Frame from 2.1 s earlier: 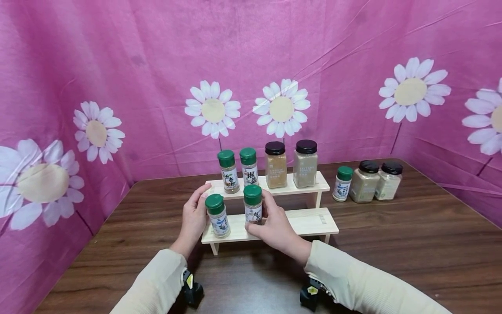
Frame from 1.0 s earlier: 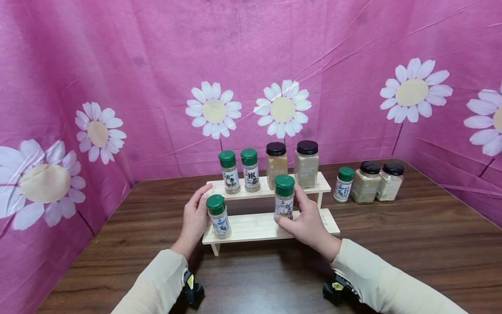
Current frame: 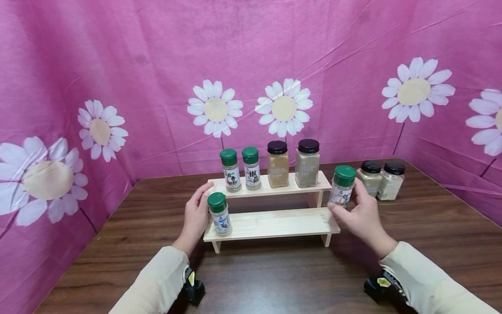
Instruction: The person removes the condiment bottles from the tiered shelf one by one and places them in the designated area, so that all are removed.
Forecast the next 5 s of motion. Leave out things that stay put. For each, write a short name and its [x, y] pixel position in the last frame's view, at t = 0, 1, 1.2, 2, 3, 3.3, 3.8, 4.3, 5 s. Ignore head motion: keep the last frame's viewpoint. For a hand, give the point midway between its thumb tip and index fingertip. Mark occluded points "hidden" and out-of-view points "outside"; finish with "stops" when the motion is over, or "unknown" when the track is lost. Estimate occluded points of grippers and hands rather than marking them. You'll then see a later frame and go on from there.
green-capped spice bottle with white label: [341, 188] [354, 191] [354, 192] [354, 197] stops
right hand: [343, 194] [359, 196] [359, 198] [358, 203] [377, 187] [385, 178] [375, 176] [349, 188] [304, 205]

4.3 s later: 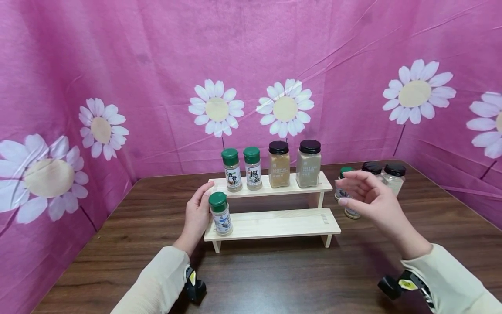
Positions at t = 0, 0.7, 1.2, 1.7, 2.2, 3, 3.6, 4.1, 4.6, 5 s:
green-capped spice bottle with blue and white label: [221, 214] [221, 214] [221, 214] [221, 214] [220, 211] [231, 205] [263, 195] [291, 192] [317, 192] [339, 192]
right hand: [350, 189] [305, 205] [258, 209] [228, 215] [221, 216] [232, 211] [263, 201] [294, 198] [320, 198] [344, 200]

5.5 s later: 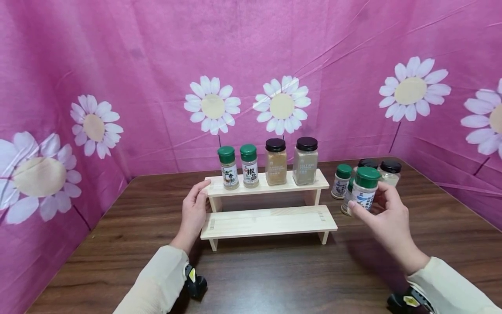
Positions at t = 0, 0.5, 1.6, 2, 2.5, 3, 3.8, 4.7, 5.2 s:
green-capped spice bottle with blue and white label: [362, 191] [377, 190] [374, 189] [374, 193] stops
right hand: [367, 197] [380, 194] [381, 192] [381, 197] [378, 199] [378, 201] [391, 174] [345, 160] [315, 161]

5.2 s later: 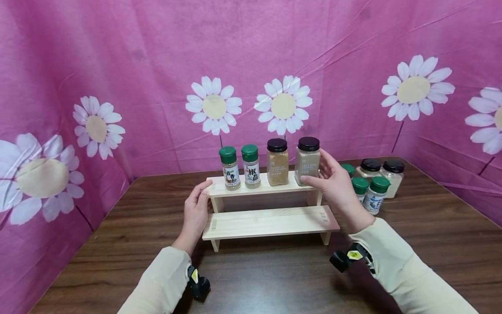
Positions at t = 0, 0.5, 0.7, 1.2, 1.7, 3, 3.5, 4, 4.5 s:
black-lidded square jar of gray-beige spice: [307, 161] [308, 161] [307, 161] [307, 161] [306, 161] [334, 154] [367, 153] [408, 156] [428, 166]
right hand: [317, 161] [311, 161] [312, 161] [312, 161] [312, 162] [338, 152] [371, 152] [411, 155] [432, 164]

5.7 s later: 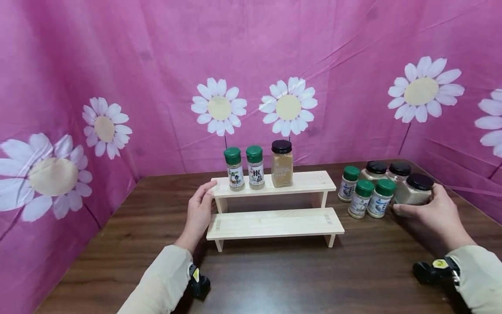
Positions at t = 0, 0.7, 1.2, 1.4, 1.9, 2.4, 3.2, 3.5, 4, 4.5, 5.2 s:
right hand: [415, 198] [410, 201] [416, 189] [420, 178] [411, 152] [363, 145] [305, 155] [292, 160] [286, 164] [285, 165] [292, 160]

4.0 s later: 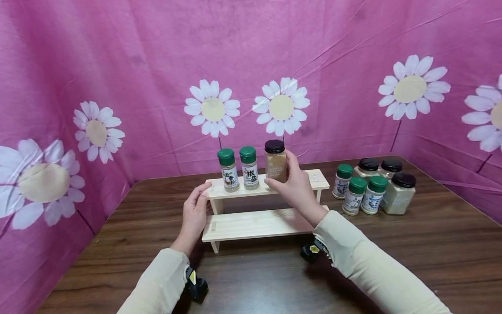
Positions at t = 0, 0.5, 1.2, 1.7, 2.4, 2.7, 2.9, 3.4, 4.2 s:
black-lidded square jar of golden-brown spice: [275, 162] [276, 162] [281, 156] [296, 154] [332, 161] [346, 167] [354, 171] [368, 181] [371, 202]
right hand: [280, 164] [279, 165] [286, 159] [300, 156] [339, 165] [352, 171] [359, 177] [372, 192] [377, 212]

